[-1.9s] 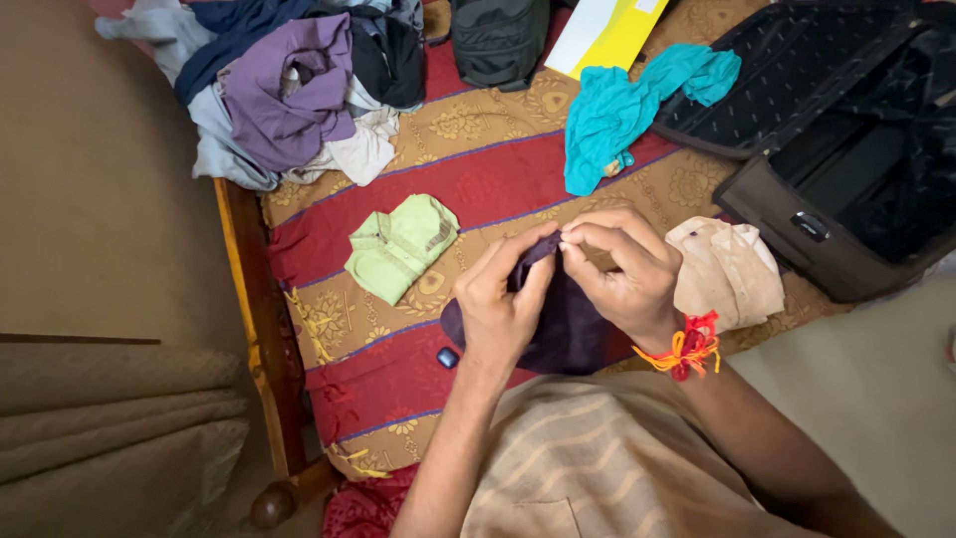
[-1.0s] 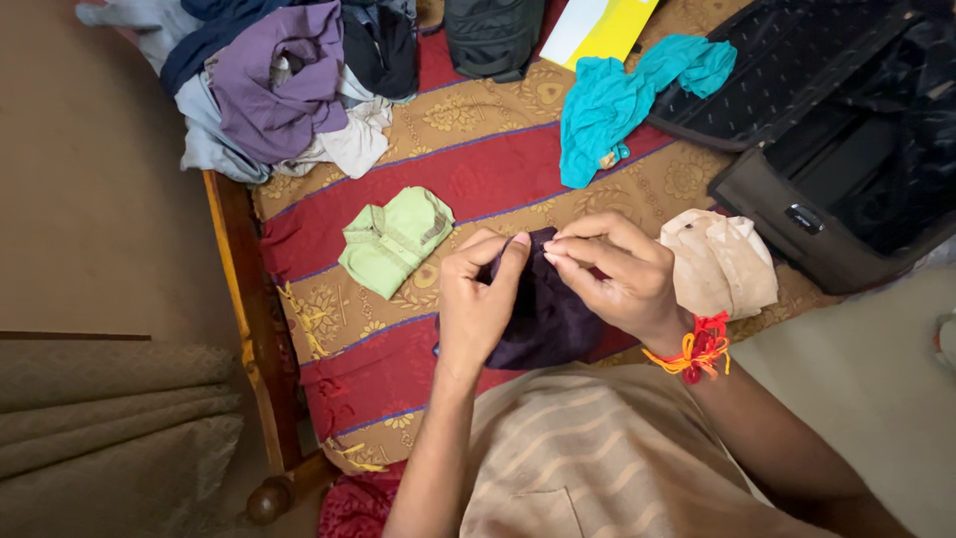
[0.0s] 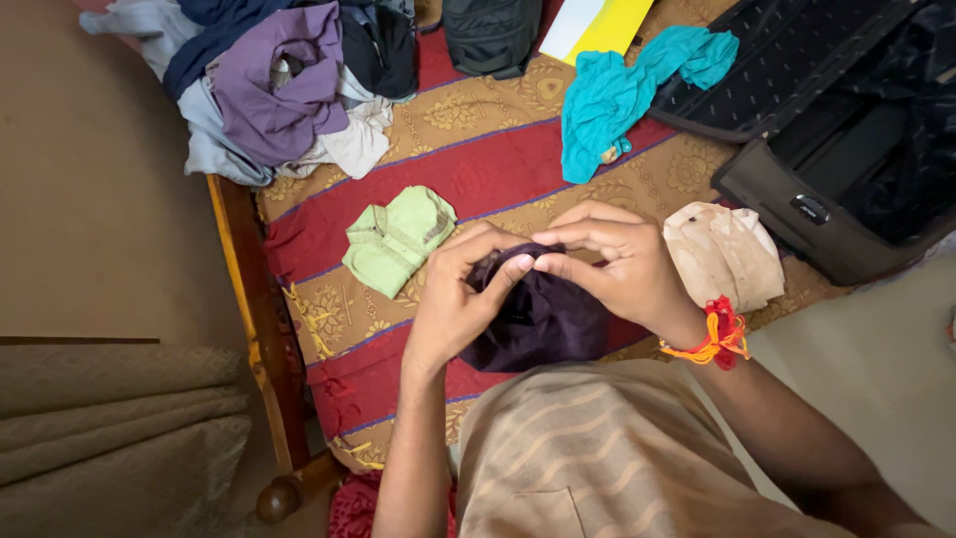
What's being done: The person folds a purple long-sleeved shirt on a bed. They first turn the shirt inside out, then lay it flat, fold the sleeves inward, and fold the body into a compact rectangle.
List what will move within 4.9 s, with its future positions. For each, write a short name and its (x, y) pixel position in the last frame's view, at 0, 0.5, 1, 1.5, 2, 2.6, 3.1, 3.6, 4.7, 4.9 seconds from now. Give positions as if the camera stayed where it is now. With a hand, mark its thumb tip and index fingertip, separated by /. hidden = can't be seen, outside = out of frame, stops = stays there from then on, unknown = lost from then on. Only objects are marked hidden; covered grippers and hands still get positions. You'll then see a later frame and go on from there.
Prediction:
dark purple long-sleeved shirt: (538, 314) (540, 309) (548, 312) (541, 298) (526, 285) (522, 282) (519, 312) (529, 315) (539, 317) (543, 317)
left hand: (529, 263)/(524, 250) (530, 244)/(529, 228) (526, 248)/(520, 235) (519, 243)/(519, 234) (494, 220)/(517, 218) (467, 246)/(479, 227) (502, 253)/(506, 251) (508, 261)/(514, 261) (536, 263)/(544, 262) (548, 278)/(549, 264)
right hand: (544, 264)/(541, 240) (546, 242)/(554, 234) (543, 252)/(544, 232) (551, 228)/(542, 224) (551, 257)/(574, 219) (573, 222)/(567, 202) (549, 262)/(539, 261) (547, 262)/(542, 257) (573, 266)/(559, 266) (577, 260)/(560, 260)

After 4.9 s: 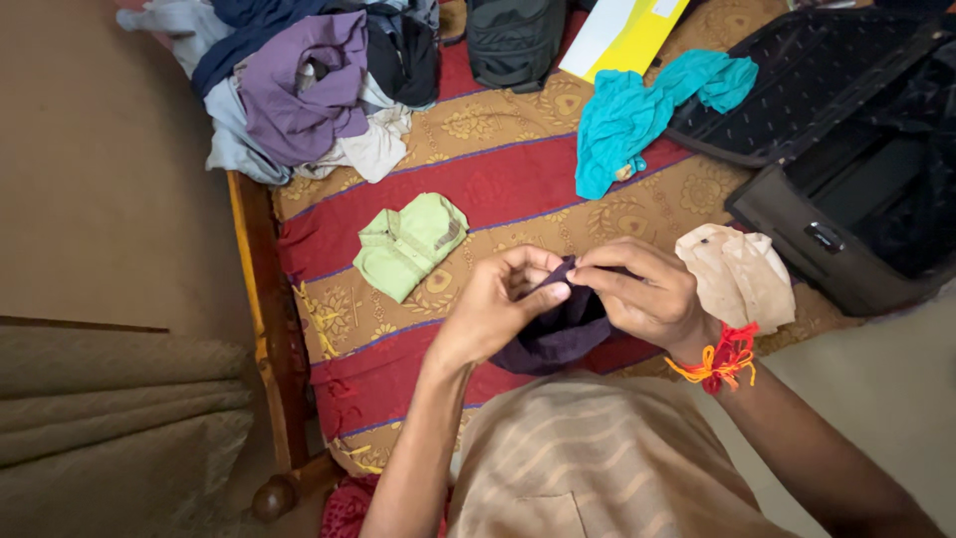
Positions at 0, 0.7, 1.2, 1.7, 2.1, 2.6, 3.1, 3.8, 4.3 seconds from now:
dark purple long-sleeved shirt: (556, 326) (557, 329) (563, 334) (564, 319) (566, 325) (559, 332) (561, 332) (564, 271) (545, 250)
left hand: (562, 289)/(563, 274) (559, 286)/(553, 278) (558, 306)/(555, 295) (559, 292)/(550, 278) (552, 290)/(541, 290) (547, 281)/(539, 262) (553, 289)/(553, 278) (527, 268)/(510, 249) (550, 180)/(545, 170)
right hand: (593, 272)/(578, 270) (579, 296)/(567, 260) (579, 311)/(568, 292) (575, 287)/(581, 273) (567, 287)/(570, 273) (564, 284)/(566, 268) (569, 290)/(571, 267) (628, 182)/(627, 146) (597, 240)/(602, 194)

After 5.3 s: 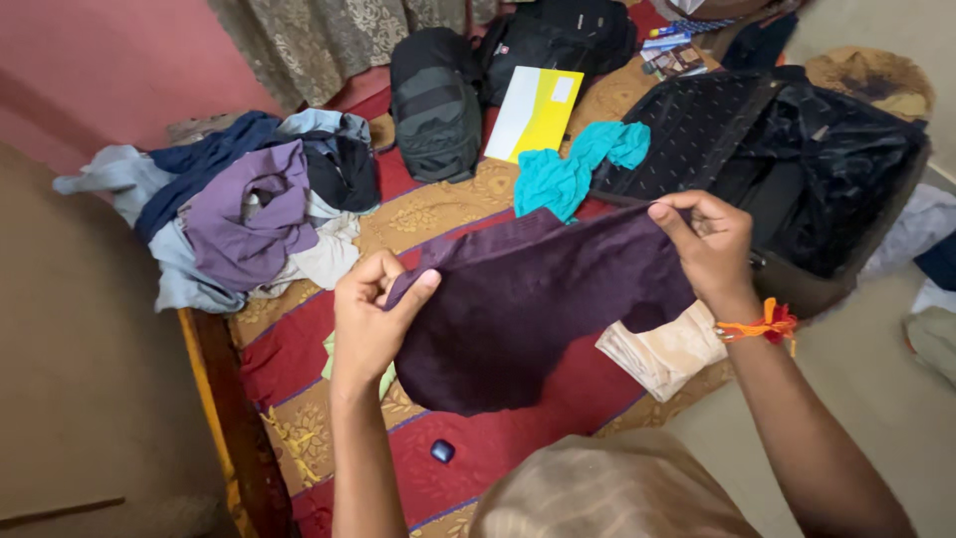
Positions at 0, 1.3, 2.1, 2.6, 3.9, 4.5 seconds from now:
dark purple long-sleeved shirt: (530, 299) (531, 309) (522, 346) (513, 338) (544, 308) (552, 319)
left hand: (432, 277)/(394, 302) (421, 300)/(412, 303) (449, 347)/(447, 341) (450, 335)/(446, 329) (396, 330)/(396, 316) (372, 350)/(381, 340)
right hand: (655, 211)/(656, 206) (618, 249)/(620, 248) (579, 358)/(590, 350) (560, 332)/(573, 308) (658, 258)/(664, 251) (714, 277)/(716, 271)

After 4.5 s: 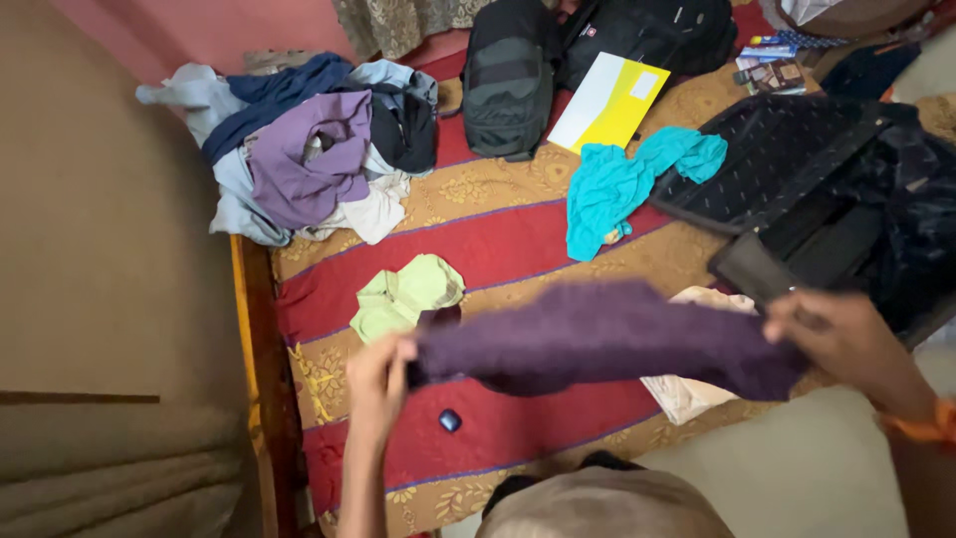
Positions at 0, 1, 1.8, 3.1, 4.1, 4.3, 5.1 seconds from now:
dark purple long-sleeved shirt: (595, 341) (617, 509) (546, 343) (536, 314) (549, 329) (533, 323) (534, 332)
folded light green shirt: (405, 297) (405, 297) (405, 297) (405, 297) (405, 297) (414, 264) (403, 302)
right hand: (773, 325)/(775, 319) (786, 396)/(784, 393) (596, 252)/(604, 245) (615, 389)/(632, 381) (604, 360)/(610, 367) (573, 365)/(577, 367) (575, 385)/(579, 387)

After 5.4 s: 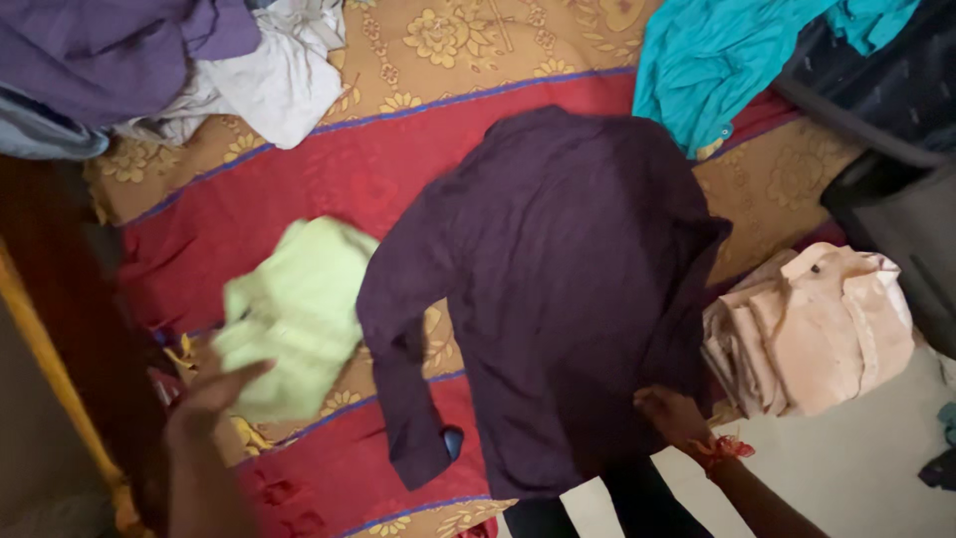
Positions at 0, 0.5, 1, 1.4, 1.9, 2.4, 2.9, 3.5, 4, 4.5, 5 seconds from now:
dark purple long-sleeved shirt: (568, 296) (559, 281) (543, 239) (512, 209) (504, 230) (543, 218) (522, 198) (530, 212) (508, 211) (499, 228) (506, 219)
folded light green shirt: (296, 321) (254, 356) (253, 337) stops
left hand: (270, 359)/(208, 322) (344, 285)/(276, 274) (405, 172)/(391, 169) (370, 123)/(313, 96) (515, 315)/(484, 288) (540, 203)/(523, 192) (633, 101)/(634, 67) (545, 92)/(545, 69) (487, 105)/(490, 91) (511, 129)/(496, 110) (517, 92)/(501, 82)
right hand: (636, 401)/(636, 394) (685, 244)/(691, 237) (641, 126)/(658, 122) (577, 47)/(588, 42) (663, 212)/(679, 212) (724, 167)/(747, 160) (683, 274)/(700, 253) (644, 319)/(634, 282) (612, 327)/(605, 292) (611, 352)/(600, 338) (579, 114)/(587, 78)

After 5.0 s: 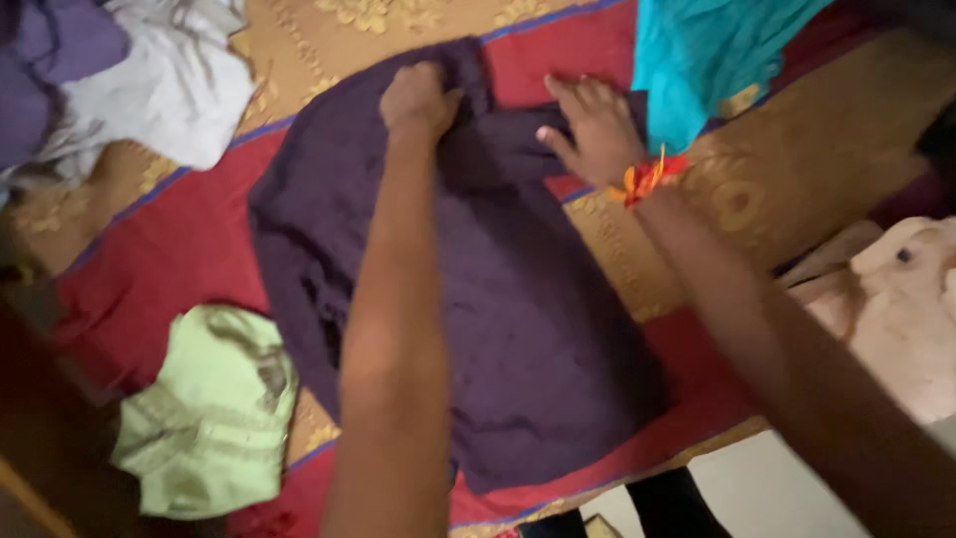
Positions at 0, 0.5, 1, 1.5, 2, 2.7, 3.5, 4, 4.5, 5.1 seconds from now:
dark purple long-sleeved shirt: (460, 276) (459, 272) (470, 276) (461, 275) (446, 277) (430, 287) (414, 338) (432, 301) (482, 289) (495, 267)
left hand: (462, 93)/(440, 80) (451, 91)/(438, 75) (451, 89)/(438, 75) (450, 65)/(421, 69) (463, 135)/(431, 112) (467, 149)/(418, 129) (245, 347)/(191, 337) (273, 263)/(226, 227) (338, 189)/(318, 151) (387, 158)/(362, 98)
right hand: (542, 135)/(551, 79) (536, 131)/(547, 99) (613, 269)/(600, 273) (606, 338)/(623, 294) (610, 350)/(634, 314) (594, 350)/(628, 321) (436, 518)/(444, 491) (442, 464)/(437, 446) (511, 434)/(525, 428) (552, 414)/(566, 406)

